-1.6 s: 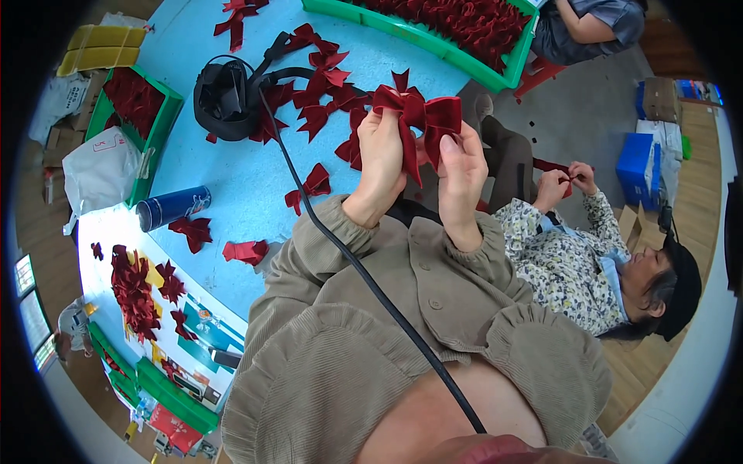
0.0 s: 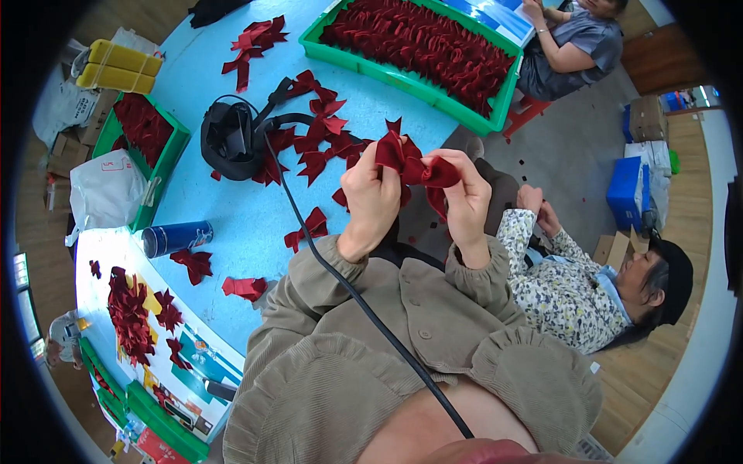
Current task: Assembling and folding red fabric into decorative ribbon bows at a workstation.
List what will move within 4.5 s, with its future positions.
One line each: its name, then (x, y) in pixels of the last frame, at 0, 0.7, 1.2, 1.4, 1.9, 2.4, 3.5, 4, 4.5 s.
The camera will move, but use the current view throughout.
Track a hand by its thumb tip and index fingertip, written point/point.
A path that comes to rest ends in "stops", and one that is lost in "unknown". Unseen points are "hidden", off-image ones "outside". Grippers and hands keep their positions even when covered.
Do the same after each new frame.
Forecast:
dark red velvet ribbon bow: (413, 171) (445, 172) (450, 168) (448, 165) (447, 163) (451, 159) (441, 163) (457, 170) (444, 159)
left hand: (395, 151)/(399, 142) (426, 157)/(432, 145) (420, 148)/(418, 140) (417, 143)/(416, 144) (412, 146)/(406, 167) (408, 149)/(406, 167) (405, 161)/(396, 176) (432, 164)/(432, 163) (422, 155)/(423, 157)
right hand: (440, 173)/(433, 155) (465, 172)/(465, 153) (477, 160)/(463, 153) (477, 155)/(464, 149) (478, 155)/(471, 155) (485, 152)/(479, 155) (478, 153)/(478, 150) (480, 150)/(468, 144) (472, 139)/(454, 139)

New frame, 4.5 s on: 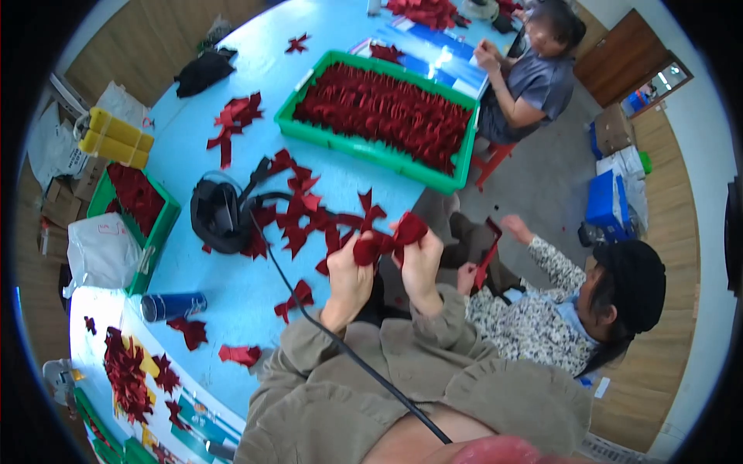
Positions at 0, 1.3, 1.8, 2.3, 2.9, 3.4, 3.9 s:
dark red velvet ribbon bow: (388, 242) (345, 231) (363, 266) (365, 288) (387, 275) (392, 280) (314, 237)
left hand: (370, 242)/(373, 243) (322, 230)/(321, 243) (341, 263)/(339, 265) (348, 281)/(330, 264) (361, 270)/(361, 259) (368, 276)/(359, 259) (297, 244)/(284, 230)
right hand: (407, 224)/(395, 225) (398, 237)/(390, 228) (364, 280)/(357, 254) (365, 295)/(364, 274) (377, 283)/(380, 271) (379, 285)/(382, 273) (293, 242)/(294, 234)

